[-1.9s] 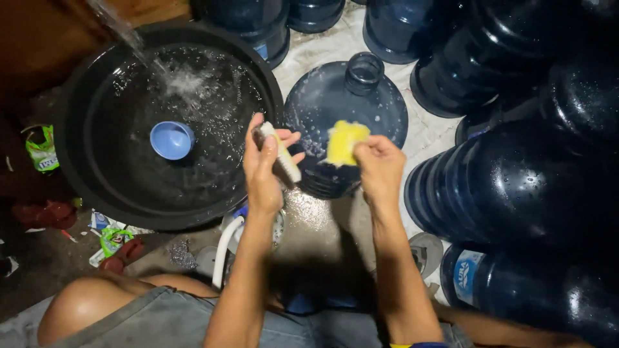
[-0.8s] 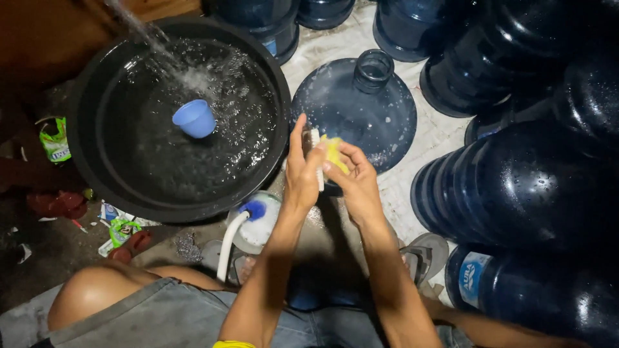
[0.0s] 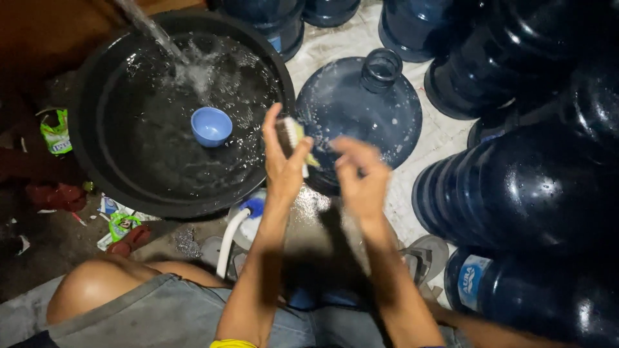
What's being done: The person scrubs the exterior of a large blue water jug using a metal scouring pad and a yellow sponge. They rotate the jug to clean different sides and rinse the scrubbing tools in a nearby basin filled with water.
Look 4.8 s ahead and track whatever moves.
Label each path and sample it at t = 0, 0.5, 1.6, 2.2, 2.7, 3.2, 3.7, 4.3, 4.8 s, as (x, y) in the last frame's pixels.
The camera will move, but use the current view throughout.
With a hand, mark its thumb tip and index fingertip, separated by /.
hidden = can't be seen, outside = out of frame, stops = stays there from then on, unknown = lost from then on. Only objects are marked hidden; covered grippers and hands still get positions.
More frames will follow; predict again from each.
large blue water jug: (359, 116) (365, 129) (394, 144) (368, 139) (361, 120) (373, 126) (382, 109) (373, 104) (369, 97)
dark scrub brush with white bristles: (291, 143) (308, 88) hidden (361, 73) hidden hidden hidden hidden (395, 118)
left hand: (313, 139)/(279, 106) (325, 95)/(299, 76) (388, 153)/(374, 120) (366, 90)/(357, 58) (358, 151)/(354, 127) (359, 151)/(338, 132) (365, 121)/(342, 100) (397, 150)/(405, 126) (396, 136)/(389, 106)
right hand: (345, 153)/(340, 139) (394, 107)/(413, 97) (467, 139)/(484, 122) (385, 121)/(405, 110) (373, 99)/(392, 89) (389, 86)/(408, 78) (385, 74)/(402, 65) (379, 82)/(389, 67) (400, 103)/(414, 66)

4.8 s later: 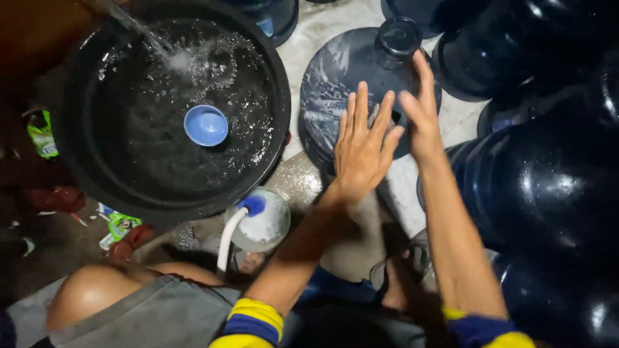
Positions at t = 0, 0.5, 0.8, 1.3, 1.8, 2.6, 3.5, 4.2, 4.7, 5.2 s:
large blue water jug: (366, 95) (381, 96) (379, 94) (378, 88) (373, 94) (388, 105) (381, 118) (389, 158) (383, 162) (380, 164)
dark scrub brush with white bristles: (395, 118) (369, 141) (455, 85) (387, 156) (398, 162) (426, 119) (348, 89) (383, 73) (368, 78) (377, 74)
yellow sponge: hidden (358, 138) (438, 90) (371, 151) (392, 156) (410, 122) hidden hidden hidden hidden
left hand: (396, 137)/(389, 104) (394, 75)/(384, 38) (418, 62)/(409, 39) (414, 64)/(403, 47) (408, 64)/(400, 50) (427, 95)/(416, 58) (361, 105)/(348, 78) (385, 86)/(389, 53) (367, 91)/(367, 68) (372, 83)/(373, 61)
right hand: (400, 103)/(417, 58) (353, 142)/(362, 124) (433, 95)/(440, 77) (393, 144)/(411, 136) (399, 149)/(417, 145) (418, 108)/(429, 88) (371, 84)/(395, 70) (415, 176)/(434, 161) (481, 155)/(495, 133) (489, 151)/(492, 128)

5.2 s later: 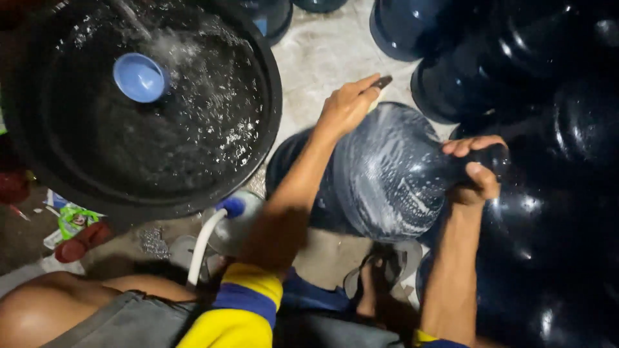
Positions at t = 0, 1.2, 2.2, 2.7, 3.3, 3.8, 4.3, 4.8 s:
large blue water jug: (372, 174) (371, 183) (383, 149) (385, 161) (377, 141) (376, 139) (375, 178) (375, 197)
dark scrub brush with white bristles: (375, 88) (316, 169) (361, 150) (335, 161) (345, 167) (332, 111) (343, 154) (296, 149)
left hand: (372, 97)/(372, 76) (328, 184)/(307, 153) (371, 155)/(363, 120) (340, 167)/(333, 149) (356, 169)/(340, 145) (337, 120)/(329, 101) (337, 164)/(330, 135) (319, 149)/(318, 147)
right hand: (475, 168)/(478, 147) (448, 136)/(467, 128) (483, 131)/(493, 118) (487, 120)/(487, 108) (484, 93)/(489, 94) (480, 103)/(485, 102) (500, 190)/(503, 173) (495, 231)/(494, 203)

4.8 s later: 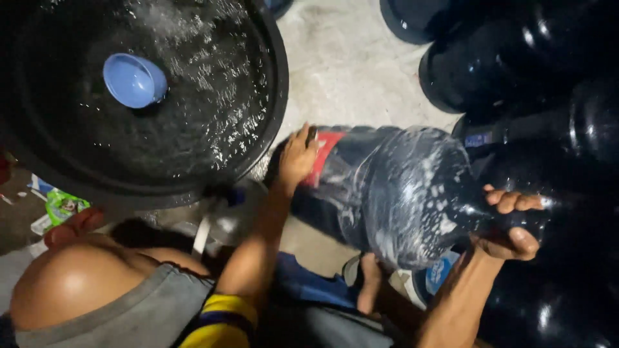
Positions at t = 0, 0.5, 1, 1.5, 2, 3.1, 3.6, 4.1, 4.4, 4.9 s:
large blue water jug: (392, 193) (387, 202) (382, 196) (389, 187) (387, 170) (399, 180) (398, 175) (402, 177) (397, 182) (394, 183)
dark scrub brush with white bristles: (310, 137) (357, 148) (303, 146) (310, 191) (356, 208) (344, 175) (342, 187) (359, 187) (384, 103) (352, 115)
left hand: (335, 140)/(334, 136) (355, 152)/(353, 129) (318, 149)/(310, 134) (319, 199)/(298, 172) (361, 218)/(344, 185) (344, 176)/(341, 150) (347, 196)/(336, 168) (364, 183)/(357, 149) (381, 114)/(383, 112) (350, 127)/(351, 108)
right hand: (517, 236)/(519, 208) (503, 229)/(501, 199) (501, 200)/(502, 177) (483, 151)/(507, 148) (525, 151)/(534, 146) (527, 168)/(532, 163) (531, 166)/(538, 161) (525, 161)/(532, 153) (510, 169)/(518, 156) (518, 167)/(525, 159)

